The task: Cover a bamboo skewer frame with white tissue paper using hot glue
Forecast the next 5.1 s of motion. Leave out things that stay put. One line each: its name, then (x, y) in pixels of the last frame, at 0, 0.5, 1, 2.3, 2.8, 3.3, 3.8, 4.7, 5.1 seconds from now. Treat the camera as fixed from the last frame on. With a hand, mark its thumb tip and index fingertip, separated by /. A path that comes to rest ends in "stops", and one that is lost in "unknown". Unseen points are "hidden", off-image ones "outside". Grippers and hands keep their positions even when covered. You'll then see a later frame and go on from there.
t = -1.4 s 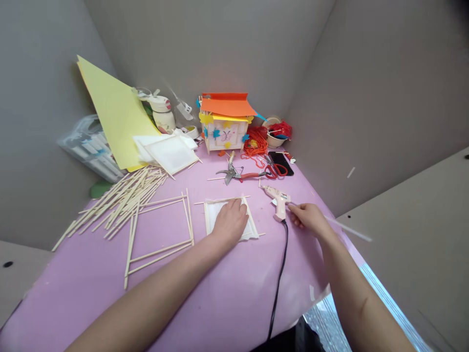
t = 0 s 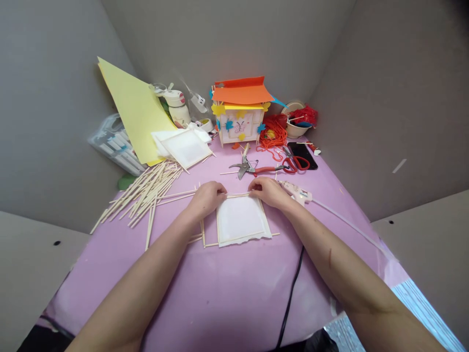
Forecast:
left hand: (224, 195)/(226, 195) (224, 194)/(227, 197) (228, 196)/(232, 189) (243, 195)/(247, 189) (243, 195)/(246, 190) (241, 193)/(246, 189) (241, 194)/(247, 188) (219, 197)/(224, 188) (219, 197)/(224, 187)
right hand: (252, 193)/(250, 191) (252, 193)/(247, 183) (259, 193)/(250, 182) (254, 191)/(255, 194) (252, 191)/(255, 193) (255, 191)/(254, 193) (255, 192)/(248, 182) (233, 192)/(232, 191) (231, 196)/(227, 196)

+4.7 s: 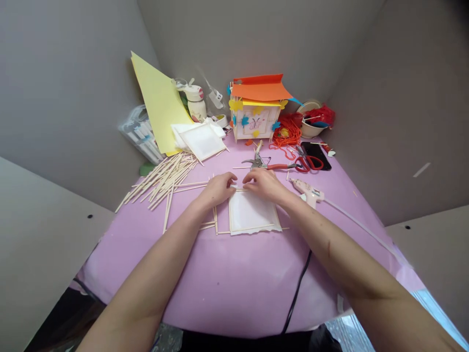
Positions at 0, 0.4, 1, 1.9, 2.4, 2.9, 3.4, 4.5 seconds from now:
left hand: (232, 189)/(237, 181) (231, 189)/(237, 180) (232, 189)/(235, 168) (243, 190)/(249, 184) (245, 200)/(248, 194) (243, 200)/(247, 195) (244, 188)/(248, 187) (250, 187)/(255, 188)
right hand: (246, 185)/(245, 184) (243, 189)/(240, 188) (244, 188)/(238, 177) (268, 190)/(257, 183) (265, 194)/(259, 193) (265, 196)/(259, 194) (270, 185)/(266, 185) (276, 184)/(272, 183)

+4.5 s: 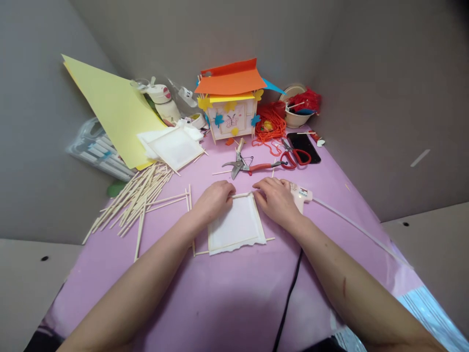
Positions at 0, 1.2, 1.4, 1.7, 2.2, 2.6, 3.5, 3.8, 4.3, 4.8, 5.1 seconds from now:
short bamboo skewer: (235, 242) (230, 245) (230, 211) (230, 208) (234, 210) (264, 199) (247, 191) (257, 186) (255, 193) (253, 190) (253, 189)
left hand: (229, 198)/(236, 198) (210, 228)/(220, 228) (204, 224)/(215, 221) (207, 214)/(222, 212) (221, 206)/(232, 201) (226, 213)/(238, 206) (246, 221)/(255, 219) (245, 226)/(255, 219) (248, 230)/(257, 226) (246, 224)/(258, 216) (247, 225)/(254, 219)
right hand: (257, 192)/(253, 190) (246, 239)/(244, 244) (244, 212)/(243, 216) (241, 203)/(240, 205) (243, 208)/(242, 211) (273, 203)/(271, 207) (248, 199)/(248, 200) (258, 196)/(259, 197) (255, 201)/(258, 203) stops

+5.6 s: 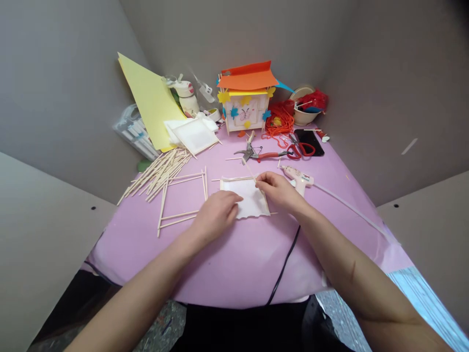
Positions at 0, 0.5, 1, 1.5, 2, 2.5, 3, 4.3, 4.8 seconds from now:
short bamboo skewer: (255, 181) (239, 212) (240, 215) (246, 212) (245, 211) (245, 212) (245, 212) hidden hidden
left hand: (235, 205)/(243, 201) (218, 207)/(227, 211) (219, 209)/(228, 215) (234, 216)/(241, 213) (238, 215)/(243, 215) (236, 216)/(241, 216) (237, 213)/(241, 214) (248, 211)/(248, 218) (247, 210)/(247, 216)
right hand: (257, 186)/(257, 186) (256, 209)/(256, 214) (256, 211)/(257, 218) (269, 209)/(264, 210) (263, 212)/(262, 217) (265, 210)/(264, 217) (262, 209)/(262, 215) (276, 198)/(276, 198) (293, 190)/(301, 200)

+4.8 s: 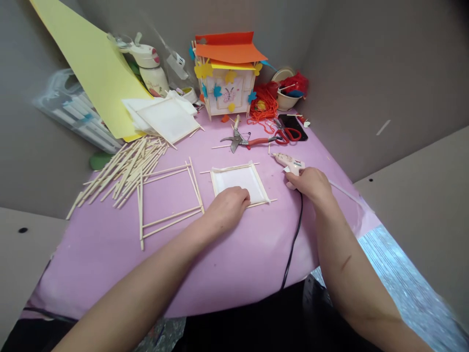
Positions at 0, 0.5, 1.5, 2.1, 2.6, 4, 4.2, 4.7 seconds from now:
pink hot glue gun: (292, 166) (315, 197) (296, 213) (294, 212) (294, 212) (281, 214) stops
right hand: (287, 174)/(295, 184) (298, 213)/(298, 202) (286, 223)/(298, 240) (284, 222)/(297, 241) (284, 223)/(297, 241) (273, 225)/(288, 241) (273, 226)/(287, 242) (272, 228)/(285, 244)

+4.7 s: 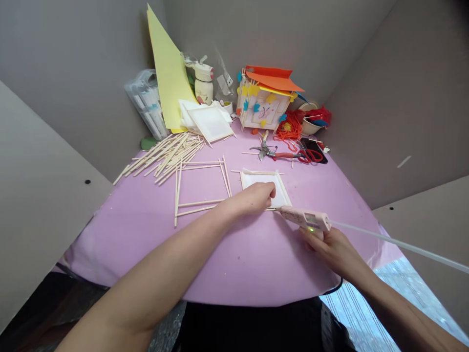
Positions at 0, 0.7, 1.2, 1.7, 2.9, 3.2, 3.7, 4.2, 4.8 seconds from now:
pink hot glue gun: (311, 221) (302, 219) (309, 222) (299, 221) (285, 216) (285, 216) (291, 216) (294, 219) (295, 221)
left hand: (267, 201)/(274, 200) (267, 203)/(273, 202) (263, 203)/(269, 198) (256, 204)/(257, 210) stops
right hand: (300, 229)/(310, 249) (293, 228)/(306, 246) (299, 229)/(306, 244) (294, 229)/(296, 241) (281, 226)/(284, 233) (281, 226)/(286, 236) (285, 225)/(292, 237) (289, 227)/(290, 234) (290, 228)/(294, 238)

